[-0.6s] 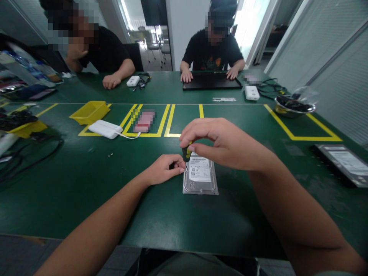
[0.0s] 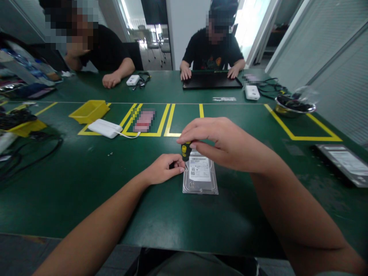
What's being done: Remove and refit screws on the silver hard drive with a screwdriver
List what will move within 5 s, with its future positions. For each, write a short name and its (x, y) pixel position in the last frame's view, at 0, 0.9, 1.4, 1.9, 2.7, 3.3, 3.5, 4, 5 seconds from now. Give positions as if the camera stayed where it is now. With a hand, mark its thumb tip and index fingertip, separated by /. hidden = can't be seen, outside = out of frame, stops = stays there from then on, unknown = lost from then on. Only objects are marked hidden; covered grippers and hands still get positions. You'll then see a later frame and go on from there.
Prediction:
black and yellow screwdriver: (186, 152) (187, 151) (189, 148) (193, 142) (262, 113) (232, 153) (228, 152) stops
left hand: (184, 169)/(183, 169) (185, 169)/(183, 169) (186, 169)/(183, 169) (184, 169)/(183, 169) (184, 173)/(185, 169) (186, 174)/(182, 170) (185, 175)/(182, 170) (186, 174)/(182, 170) (119, 148)/(120, 146)
right hand: (194, 142)/(178, 147) (172, 149)/(186, 146) (172, 143)/(193, 148) (181, 142)/(199, 145) (267, 129)/(263, 102) (236, 167)/(228, 155) (236, 168)/(226, 158) (232, 167)/(223, 159) (236, 167)/(227, 159)

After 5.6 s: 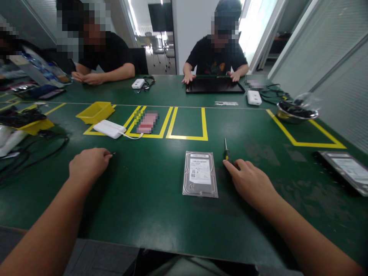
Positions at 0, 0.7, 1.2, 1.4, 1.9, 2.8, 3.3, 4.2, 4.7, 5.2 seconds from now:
right hand: (235, 172)/(225, 162) (235, 173)/(224, 161) (235, 173)/(225, 161) (233, 173)/(225, 161) (215, 205)/(211, 186) (215, 198)/(207, 177) (214, 197)/(206, 178) stops

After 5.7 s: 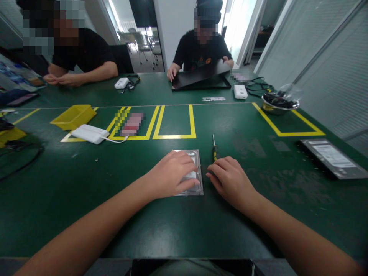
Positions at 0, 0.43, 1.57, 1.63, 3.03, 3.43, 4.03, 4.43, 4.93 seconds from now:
left hand: (200, 182)/(196, 173) (195, 198)/(195, 179) (193, 196)/(195, 181) (193, 196)/(195, 181) (188, 182)/(191, 184) (186, 181)/(190, 184) (186, 182)/(188, 184) (189, 182)/(189, 181) (189, 182)/(191, 181)
right hand: (210, 172)/(209, 173) (205, 164)/(203, 165) (202, 162)/(201, 166) (202, 162)/(201, 166) (194, 179)/(193, 183) (191, 180)/(192, 186) (191, 180)/(192, 186) (193, 179)/(195, 185) (195, 179)/(196, 186)

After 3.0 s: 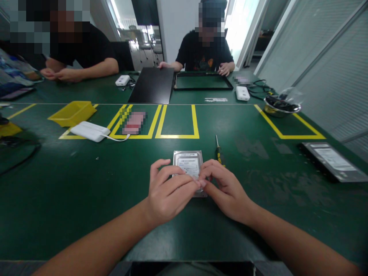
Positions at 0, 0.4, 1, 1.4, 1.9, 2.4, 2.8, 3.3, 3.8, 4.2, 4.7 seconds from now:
right hand: (202, 180)/(200, 184) (199, 181)/(200, 187) (199, 181)/(199, 187) (201, 180)/(202, 187) (202, 180)/(203, 187) (205, 180)/(205, 185) (206, 180)/(205, 185) (205, 183)/(204, 188) (204, 186)/(200, 191) (205, 185)/(203, 194) (205, 187)/(205, 195)

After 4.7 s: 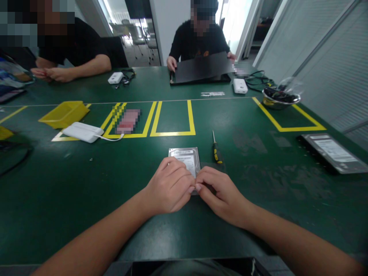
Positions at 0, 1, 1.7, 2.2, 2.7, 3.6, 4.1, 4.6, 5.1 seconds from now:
black and yellow screwdriver: (216, 150) (216, 150) (216, 150) (216, 150) (216, 150) (216, 149) (215, 146) (227, 135) (244, 133)
left hand: (191, 186)/(193, 186) (193, 185)/(197, 184) (199, 167)/(198, 168) (201, 166)/(199, 168) (203, 168)/(198, 170) (198, 171)/(196, 167) (206, 205)/(198, 172) (204, 209)/(198, 173) (199, 202)/(198, 173)
right hand: (198, 186)/(199, 194) (200, 180)/(200, 189) (211, 173)/(211, 179) (220, 163)/(220, 168) (219, 163)/(219, 168) (214, 160)/(212, 156) (211, 157)/(210, 152) (225, 141)/(223, 128) (249, 132)/(253, 102)

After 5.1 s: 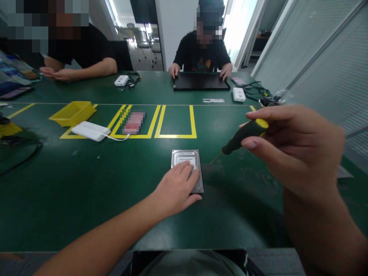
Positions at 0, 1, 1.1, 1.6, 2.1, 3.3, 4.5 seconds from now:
black and yellow screwdriver: (240, 139) (217, 156) (216, 156) (217, 155) (216, 154) stops
right hand: (243, 139)/(246, 117) (218, 159)/(217, 153) (217, 159)/(217, 152) (220, 157)/(219, 151) (219, 154)/(219, 148) stops

